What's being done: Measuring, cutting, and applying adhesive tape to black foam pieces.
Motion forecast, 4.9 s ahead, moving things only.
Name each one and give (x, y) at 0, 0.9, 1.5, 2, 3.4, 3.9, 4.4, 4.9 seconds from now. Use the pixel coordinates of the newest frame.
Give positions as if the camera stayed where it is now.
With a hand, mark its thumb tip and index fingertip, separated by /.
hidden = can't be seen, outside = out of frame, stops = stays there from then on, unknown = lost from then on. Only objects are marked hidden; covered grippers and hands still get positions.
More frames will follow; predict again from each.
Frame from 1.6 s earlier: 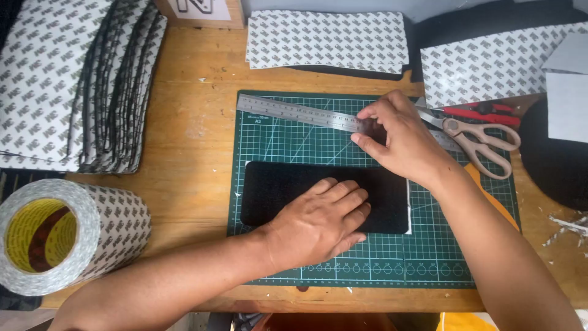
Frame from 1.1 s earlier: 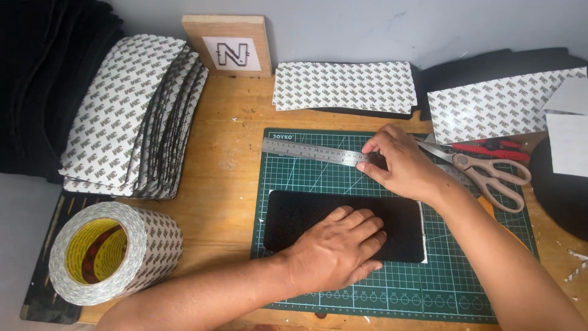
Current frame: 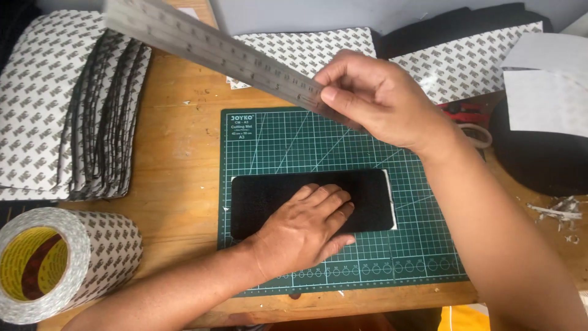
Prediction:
steel ruler: (303, 92) (409, 222) (420, 249) (385, 243) (391, 252) stops
left hand: (355, 241)/(352, 206) (351, 249)/(354, 211) (380, 239)/(372, 204) (378, 226)/(378, 196) (388, 232)/(384, 190) (392, 234)/(387, 189) (394, 235)/(385, 185) (397, 235)/(385, 185)
right hand: (323, 97)/(314, 91) (399, 254)/(410, 202) (408, 273)/(420, 233) (373, 261)/(386, 227) (378, 294)/(398, 261) (379, 294)/(398, 261) stops

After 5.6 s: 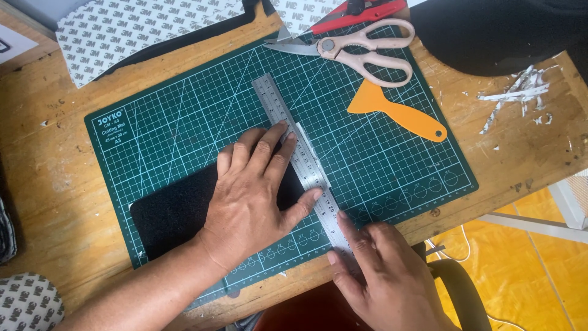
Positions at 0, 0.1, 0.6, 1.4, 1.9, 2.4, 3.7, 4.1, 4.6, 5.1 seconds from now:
red utility knife: (354, 17) (354, 17) (354, 17) (347, 14) (337, 12) (340, 10) (354, 168) (328, 166) (323, 166) (319, 162)
right hand: (331, 258)/(339, 214) (331, 257)/(340, 215) (333, 258)/(339, 213) (371, 26)/(370, 11) (355, 26)/outside (354, 23)/(349, 3) (348, 203)/(361, 136) (331, 199)/(331, 144) (325, 199)/(323, 144) (321, 200)/(318, 146)

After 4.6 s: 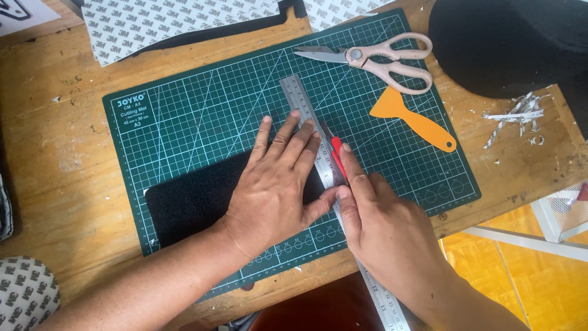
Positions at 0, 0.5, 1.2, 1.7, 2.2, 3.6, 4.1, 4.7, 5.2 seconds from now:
red utility knife: (345, 167) (341, 163) (342, 163) (351, 178) (359, 202) (348, 168) (341, 165) (356, 199) (368, 228)
right hand: (342, 200)/(343, 147) (337, 201)/(338, 148) (336, 212)/(336, 155) (345, 229)/(344, 173) (358, 261)/(353, 199) (346, 204)/(345, 149) (339, 200)/(338, 148) (353, 250)/(351, 194) (369, 272)/(366, 223)

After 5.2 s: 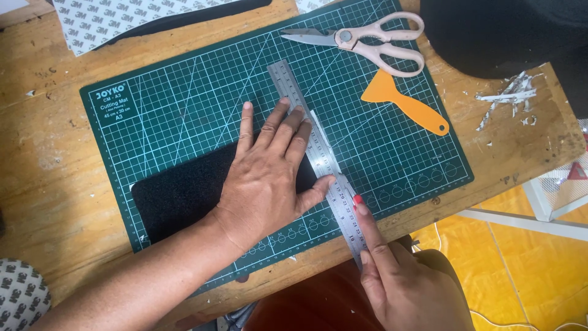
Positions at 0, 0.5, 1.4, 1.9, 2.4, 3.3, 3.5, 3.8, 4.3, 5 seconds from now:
red utility knife: (364, 214) (396, 171) (349, 83) (346, 86) (354, 87) (392, 95) stops
thin white tape strip: hidden (328, 142) (328, 142) (326, 140) (329, 140) (329, 140) (330, 139) (332, 120) (446, 112) outside
right hand: (366, 258)/(362, 210) (376, 214)/(395, 156) (338, 127)/(352, 57) (326, 134)/(347, 59) (344, 120)/(354, 52) (353, 170)/(362, 151) (360, 161)/(365, 153) (367, 134)/(370, 132) (399, 84)/(389, 89) outside

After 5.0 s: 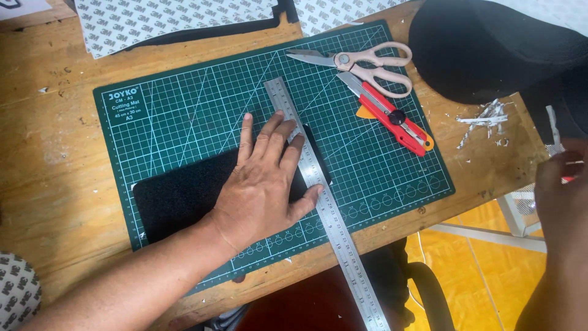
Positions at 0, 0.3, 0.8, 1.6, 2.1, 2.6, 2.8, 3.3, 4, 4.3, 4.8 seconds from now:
steel ruler: (326, 203) (324, 201) (325, 200) (325, 201) (326, 202) (323, 197) (326, 191) (349, 137) (241, 89) (235, 83) (232, 81)
black rectangular foam piece: (230, 187) (230, 187) (230, 187) (230, 187) (230, 187) (230, 187) (230, 187) (234, 185) (218, 176) (219, 173) (214, 158)
thin white tape strip: (554, 129) (508, 112) (506, 119) (502, 131) (497, 135) stops
left hand: (321, 188)/(303, 134) (321, 189)/(302, 134) (322, 189)/(303, 134) (323, 190)/(304, 134) (323, 187)/(305, 133) (326, 184)/(309, 135) (318, 178)/(296, 137) (306, 175)/(281, 123) (283, 176)/(291, 144) (287, 169)/(292, 143) (284, 142)/(283, 117)
right hand: (554, 159)/(562, 146) (497, 137)/(506, 126) (484, 148)/(492, 117) (489, 136)/(517, 118) (523, 140)/(524, 124) (376, 258)/(389, 216) (348, 298)/(357, 232) (408, 217)/(408, 168) (300, 104)/(277, 85) (297, 110)/(282, 82) (314, 157)/(311, 89)

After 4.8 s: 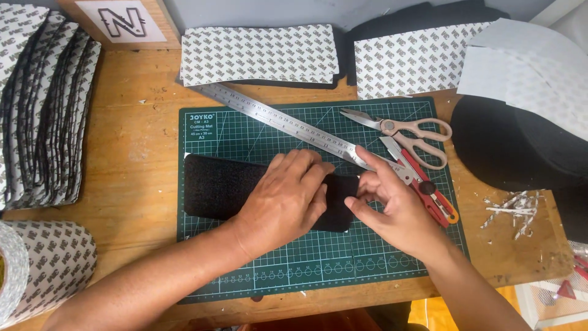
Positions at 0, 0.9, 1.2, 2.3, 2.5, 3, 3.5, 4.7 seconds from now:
black rectangular foam piece: (269, 194) (248, 202) (246, 206) (241, 207) (242, 208) (242, 204) stops
pink-handled scissors: (400, 131) (401, 131) (407, 133) (368, 203) (359, 209) (353, 208) stops
left hand: (325, 190)/(329, 168) (323, 191)/(316, 184) (325, 195)/(320, 181) (320, 189)/(315, 182) (318, 190)/(314, 182) (320, 191)/(315, 185) stops
right hand: (347, 207)/(357, 147) (428, 155)/(419, 125) (431, 157)/(427, 118) (377, 251)/(349, 205) (367, 259)/(344, 225) (362, 254)/(337, 218) (360, 253)/(340, 222) (352, 250)/(339, 219)

